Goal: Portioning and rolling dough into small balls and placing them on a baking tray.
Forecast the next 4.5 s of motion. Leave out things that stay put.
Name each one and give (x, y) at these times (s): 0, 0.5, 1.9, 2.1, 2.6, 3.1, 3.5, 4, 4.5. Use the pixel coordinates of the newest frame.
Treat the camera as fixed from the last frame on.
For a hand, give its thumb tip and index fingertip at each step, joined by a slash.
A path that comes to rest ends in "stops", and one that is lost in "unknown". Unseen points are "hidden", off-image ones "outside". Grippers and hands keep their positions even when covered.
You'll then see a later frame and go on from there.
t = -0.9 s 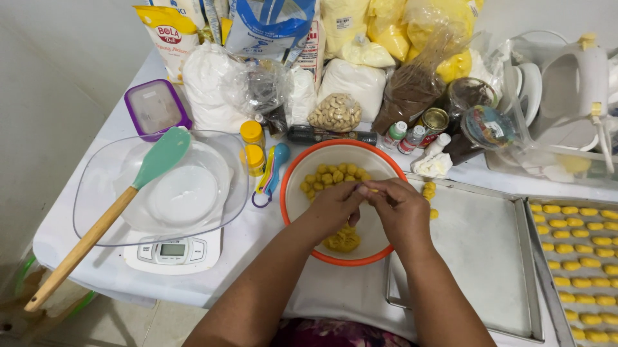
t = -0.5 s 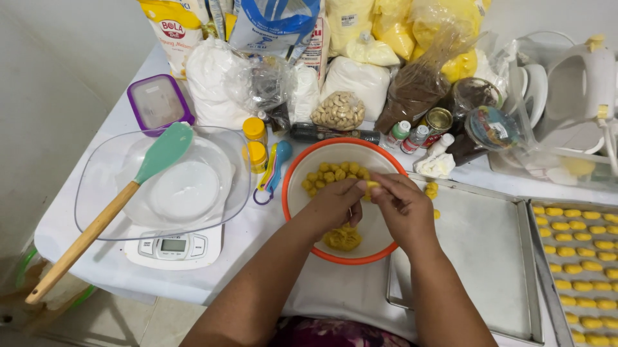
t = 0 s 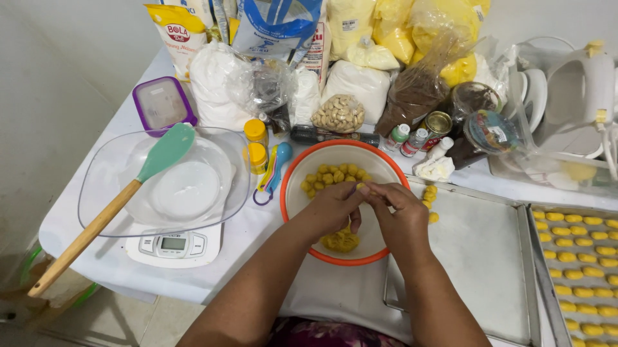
purple measuring spoon: hidden hidden (354, 168) (351, 155) (349, 175) (355, 170) (352, 174) (351, 171) hidden
small yellow dough piece: (364, 188) (380, 188) hidden hidden hidden hidden hidden hidden hidden
small yellow dough piece: hidden hidden (368, 139) (365, 129) (359, 148) (368, 153) (369, 160) stops
left hand: (366, 186)/(371, 197) (352, 171)/(364, 188) (367, 139)/(365, 151) (357, 130)/(369, 132) (358, 149)/(369, 160) (365, 148)/(378, 162) (368, 148)/(359, 188) (366, 147)/(371, 170) (369, 150)/(370, 171)
right hand: (363, 193)/(364, 183) (375, 191)/(374, 183) (357, 223)/(350, 221) (388, 165)/(385, 149) (369, 170)/(362, 149) (385, 160)/(387, 139) (373, 169)/(370, 159) (379, 165)/(381, 149) (379, 161)/(383, 146)

